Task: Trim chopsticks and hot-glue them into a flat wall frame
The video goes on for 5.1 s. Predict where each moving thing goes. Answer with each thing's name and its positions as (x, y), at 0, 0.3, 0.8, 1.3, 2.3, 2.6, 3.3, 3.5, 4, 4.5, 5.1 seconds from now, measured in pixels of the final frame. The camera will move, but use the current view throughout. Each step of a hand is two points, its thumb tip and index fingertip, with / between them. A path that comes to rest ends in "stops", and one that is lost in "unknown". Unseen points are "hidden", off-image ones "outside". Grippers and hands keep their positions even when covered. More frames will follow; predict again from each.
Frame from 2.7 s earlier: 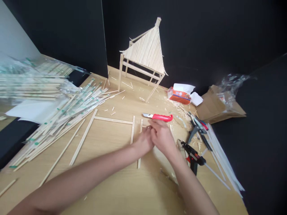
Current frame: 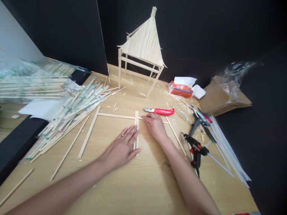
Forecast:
black hot glue gun: (196, 148) (196, 148) (196, 148) (196, 148) (196, 148) (196, 148) (196, 148) (196, 145) (188, 129) (189, 129) (195, 134)
trimmed chopstick post: (176, 137) (169, 124) (172, 125) (170, 124) (169, 124) (169, 124) (171, 137) stops
left hand: (139, 149)/(140, 132) (139, 150)/(140, 132) (154, 123)/(156, 121) (153, 120)/(155, 120) (152, 122)/(158, 120) (152, 122)/(158, 120) (152, 122)/(157, 121) (151, 122)/(156, 120) (150, 121)/(155, 120) (150, 121)/(155, 120) (162, 124)/(162, 121)
right hand: (145, 119)/(141, 117) (170, 127)/(169, 121) (179, 135)/(172, 131) (173, 132)/(170, 132) (171, 132)/(168, 131) (171, 132)/(168, 131) (196, 157)/(202, 165) (191, 147)/(192, 147) (185, 130)/(179, 134) (185, 130)/(179, 136) (190, 136)/(184, 141)

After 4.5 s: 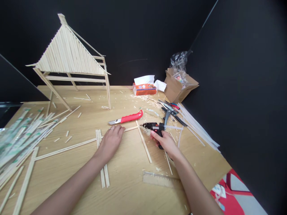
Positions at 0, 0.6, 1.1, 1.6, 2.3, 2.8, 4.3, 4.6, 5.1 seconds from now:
black hot glue gun: (156, 128) (158, 133) (158, 136) (186, 135) (156, 129) hidden (151, 130) (153, 129) (154, 129)
trimmed chopstick post: (144, 142) (144, 142) (144, 142) (144, 142) (144, 142) (144, 142) (144, 132) (147, 140) (147, 142)
left hand: (118, 134)/(124, 131) (128, 134)/(129, 130) (130, 135)/(131, 136) outside (134, 129)/(135, 128) stops
right hand: (152, 131)/(151, 138) (154, 138)/(152, 143) (154, 142)/(153, 148) (181, 140)/(178, 144) (153, 133)/(151, 140) unknown

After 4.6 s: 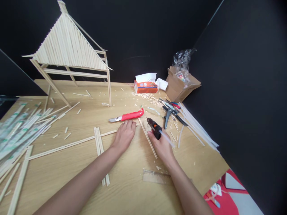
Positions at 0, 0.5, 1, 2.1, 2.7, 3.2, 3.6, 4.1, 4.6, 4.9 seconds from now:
black hot glue gun: (155, 128) (155, 128) (154, 128) (151, 129) (148, 130) stops
trimmed chopstick post: (148, 139) (148, 140) (148, 140) (143, 130) (140, 130) stops
right hand: (150, 132)/(151, 131) (150, 132)/(151, 135) (149, 131)/(152, 138) (148, 136)/(149, 132) (145, 137)/(146, 134) stops

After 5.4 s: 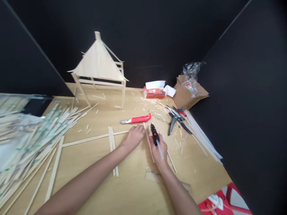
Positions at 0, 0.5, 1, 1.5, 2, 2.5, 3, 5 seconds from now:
black hot glue gun: (155, 134) (152, 135) (131, 131) (115, 128) (116, 127) (115, 127) (116, 127) (164, 131)
left hand: (141, 133)/(143, 132) (144, 137)/(144, 130) (123, 174)/(118, 151) (124, 175)/(114, 150) stops
right hand: (152, 137)/(153, 135) (152, 136)/(153, 134) (133, 136)/(135, 130) (123, 134)/(121, 131) (123, 134)/(122, 131) (123, 133)/(122, 131) (122, 133)/(121, 131) (161, 135)/(163, 134)

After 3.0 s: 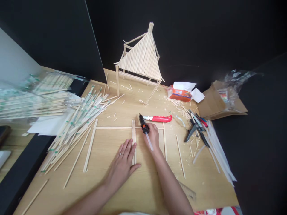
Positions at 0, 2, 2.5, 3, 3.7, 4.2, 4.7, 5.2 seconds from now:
black hot glue gun: (144, 124) (189, 141) (186, 142) (184, 144) (186, 148) stops
right hand: (144, 129)/(143, 126) (181, 141)/(181, 139) (177, 142)/(177, 141) (177, 145)/(179, 144) (177, 169)/(179, 168) (171, 178)/(173, 172) (171, 179)/(170, 175) (112, 177)/(111, 186)

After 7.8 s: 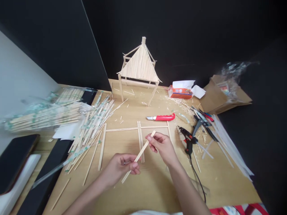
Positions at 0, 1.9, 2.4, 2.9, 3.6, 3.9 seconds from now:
pair of wooden chopsticks: (139, 156) (151, 152) (154, 150) (157, 141) (159, 141) (161, 144)
dark gray cutting pliers: (200, 121) (200, 121) (203, 121) (253, 135) (183, 160) (177, 156)
left hand: (139, 164)/(141, 161) (158, 141)/(156, 142) (160, 139)/(160, 140) (160, 140)/(161, 142) (161, 143)/(159, 142) (163, 144)/(157, 144)
right hand: (148, 137)/(147, 139) (207, 147)/(208, 148) (200, 130)/(212, 127) (254, 149)/(255, 146) (187, 180)/(184, 161) (179, 174)/(176, 160)

